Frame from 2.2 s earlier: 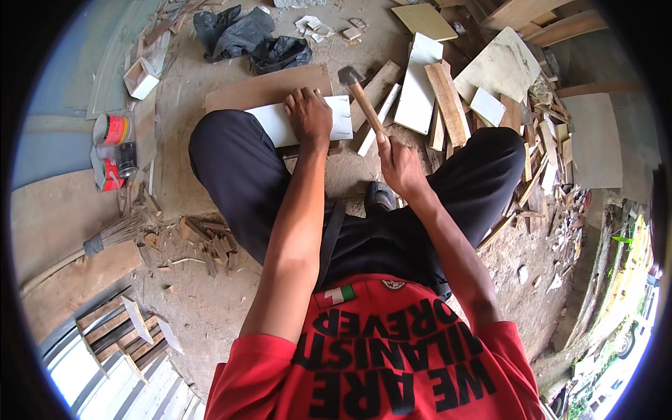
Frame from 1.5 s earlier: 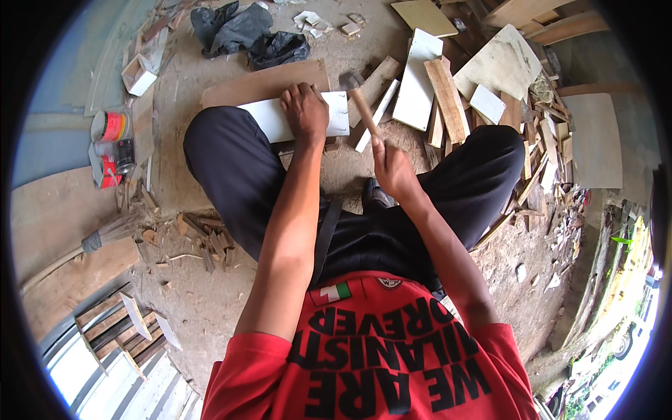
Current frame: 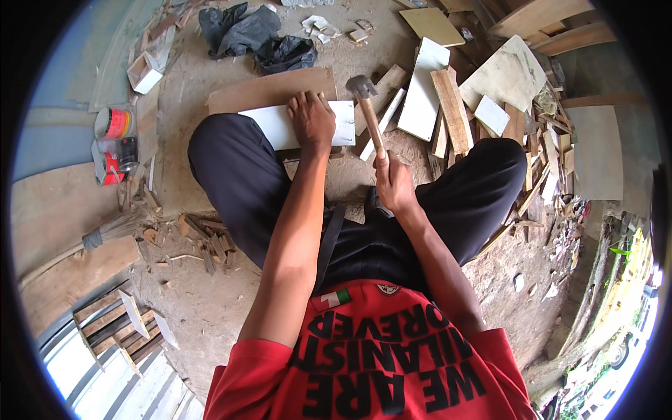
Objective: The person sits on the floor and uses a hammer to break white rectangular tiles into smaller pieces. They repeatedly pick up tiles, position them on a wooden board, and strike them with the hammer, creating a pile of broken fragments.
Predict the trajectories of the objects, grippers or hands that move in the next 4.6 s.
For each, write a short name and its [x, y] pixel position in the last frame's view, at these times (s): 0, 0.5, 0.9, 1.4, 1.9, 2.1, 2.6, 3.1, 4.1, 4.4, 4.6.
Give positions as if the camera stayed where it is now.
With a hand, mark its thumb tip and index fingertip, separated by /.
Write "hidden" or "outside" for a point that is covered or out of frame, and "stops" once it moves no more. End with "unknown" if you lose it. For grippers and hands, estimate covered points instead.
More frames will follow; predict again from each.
claw hammer with wooden handle: [374, 128] [366, 134] [376, 131] [376, 130] [376, 130] [375, 132] [393, 139] [384, 145] [385, 147] [385, 148] [374, 145]
white rectangular board with wood backing: [299, 124] [299, 123] [300, 121] [298, 122] [300, 121] [299, 125] [297, 121] [296, 126] [361, 160] [331, 151] [314, 137]
left hand: [321, 93]/[314, 94] [321, 94]/[314, 96] [322, 94]/[313, 95] [322, 93]/[314, 94] [322, 93]/[314, 95] [322, 92]/[315, 94] [338, 96]/[326, 88] [329, 154]/[334, 99] [371, 178]/[371, 121] [328, 143]/[334, 115] [282, 117]/[307, 99]
right hand: [380, 150]/[380, 165] [375, 154]/[378, 169] [379, 151]/[379, 168] [379, 153]/[380, 169] [378, 154]/[379, 169] [380, 152]/[383, 166] [387, 152]/[388, 163] [375, 138]/[383, 133] [392, 126]/[392, 124] [383, 112]/[382, 110] [374, 118]/[381, 124]

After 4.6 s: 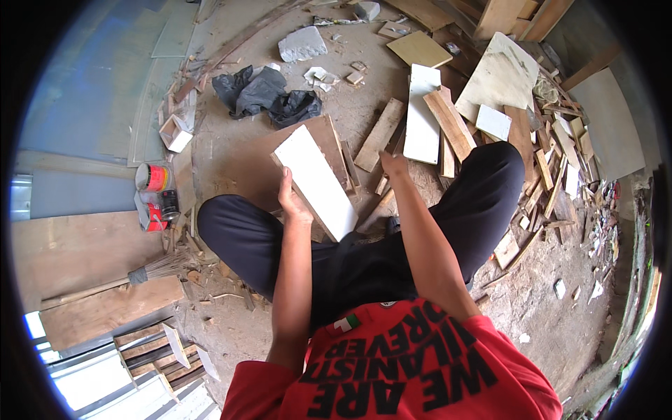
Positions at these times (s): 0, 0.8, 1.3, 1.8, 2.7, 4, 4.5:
claw hammer with wooden handle: [383, 181] [365, 179] [372, 180] [388, 200] [452, 229] [438, 237] [434, 247]
white rectangular board with wood backing: [314, 183] [303, 193] [321, 192] [342, 203] [373, 257] [359, 237] [352, 215]
left hand: [283, 170]/[304, 151] [291, 186]/[301, 159] [313, 191]/[320, 159] [364, 233]/[334, 166] [365, 295]/[389, 212] [355, 279]/[378, 194] [320, 269]/[367, 188]
right hand: [377, 155]/[387, 159] [359, 158]/[360, 163] [368, 151]/[349, 155] [383, 182]/[366, 188] [446, 224]/[433, 238] [423, 239]/[428, 260] [422, 232]/[403, 257]

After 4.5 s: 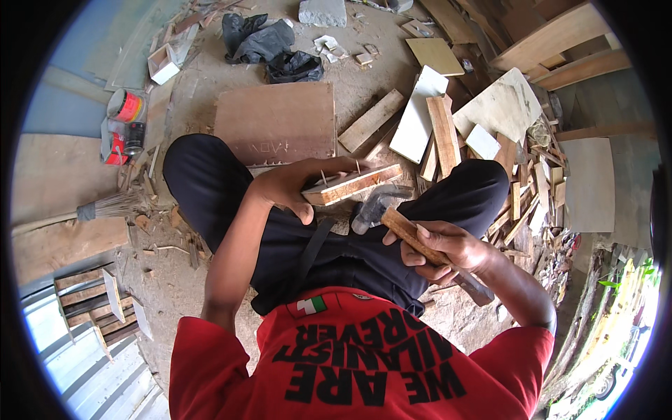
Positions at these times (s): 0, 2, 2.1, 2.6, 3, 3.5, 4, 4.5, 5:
claw hammer with wooden handle: [420, 241] [391, 224] [393, 224] [434, 189] [383, 167] [422, 131] [384, 151] [378, 159] [378, 159]
white rectangular board with wood backing: [350, 187] [333, 176] [332, 173] [354, 124] [353, 120] [309, 109] [308, 107] [310, 108] [315, 105]
left hand: [304, 237]/[368, 165] [310, 190]/[344, 161] [302, 186]/[335, 157] [310, 140]/[298, 137] [326, 135]/[313, 136] [286, 112]/[267, 107] [311, 125]/[287, 103] [314, 128]/[290, 106] [309, 131]/[287, 109]
right hand: [420, 224]/[388, 244] [385, 218]/[382, 236] [390, 212]/[384, 232] [427, 162]/[412, 181] [373, 134]/[372, 151] [408, 113]/[409, 124] [375, 147]/[379, 136] [346, 203]/[343, 198] [361, 177]/[356, 174]

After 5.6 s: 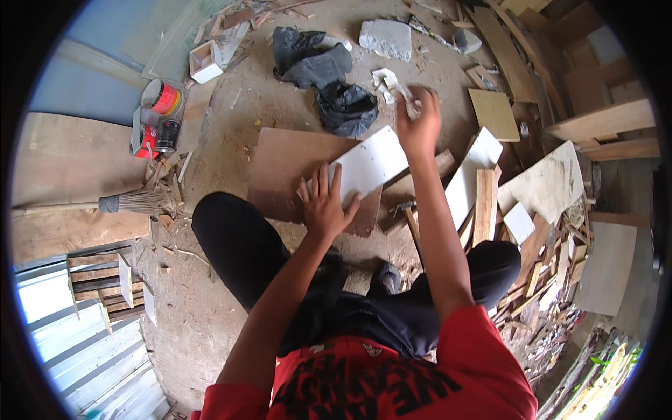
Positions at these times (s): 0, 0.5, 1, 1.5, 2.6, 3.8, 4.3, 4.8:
claw hammer with wooden handle: [414, 231] [412, 230] [420, 226] [488, 207] [437, 228] [477, 227] [481, 249] [462, 286]
white rectangular board with wood backing: [359, 171] [359, 176] [355, 180] [360, 192] [350, 171] [351, 169] [341, 169] [333, 159]
left hand: [356, 194]/[336, 165] [367, 203]/[338, 169] [366, 201]/[340, 162] [365, 173]/[343, 141] [343, 186]/[308, 158] [360, 190]/[339, 152] [335, 158]/[330, 152] [341, 148]/[336, 132]
right hand: [404, 99]/[412, 91] [412, 217]/[433, 214] [413, 215]/[420, 223] [476, 128]/[471, 145] [442, 171]/[440, 188] [456, 193]/[468, 192] [467, 203]/[477, 210] [467, 234]/[452, 243]

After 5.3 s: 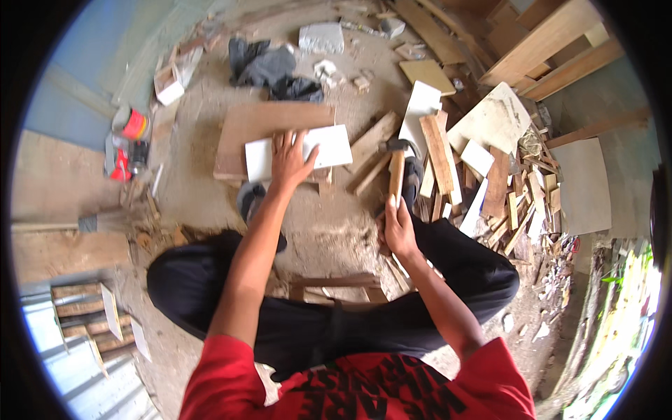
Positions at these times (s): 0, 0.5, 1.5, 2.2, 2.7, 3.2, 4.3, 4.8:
claw hammer with wooden handle: [396, 187] [379, 181] [378, 194] [385, 158] [386, 170] [379, 173] [381, 166] [368, 175]
left hand: [319, 147]/[304, 129] [320, 141]/[305, 132] [319, 138]/[306, 129] [315, 137]/[303, 129] [316, 137]/[303, 131] [315, 136]/[301, 129] stops
right hand: [389, 200]/[385, 208] [377, 200]/[383, 202] [377, 208]/[385, 207] [377, 173]/[382, 185] [377, 183]/[380, 193] [373, 189]/[379, 194] [369, 182]/[374, 188] [364, 187]/[370, 194]

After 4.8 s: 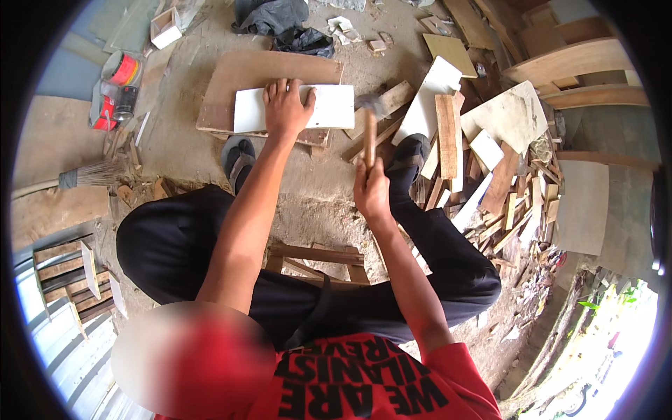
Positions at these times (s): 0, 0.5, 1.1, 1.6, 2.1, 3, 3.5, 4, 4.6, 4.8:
claw hammer with wooden handle: [370, 147] [383, 144] [388, 146] [382, 144] [371, 146] [390, 146] [369, 148] [382, 156] [386, 155] [366, 150]
right hand: [364, 160]/[369, 167] [367, 160]/[373, 168] [368, 161]/[373, 167] [366, 158]/[373, 164] [364, 163]/[371, 166] [370, 158]/[375, 162] [362, 158]/[368, 165] [365, 161]/[368, 169] [387, 169]/[367, 175] [376, 162]/[364, 177]

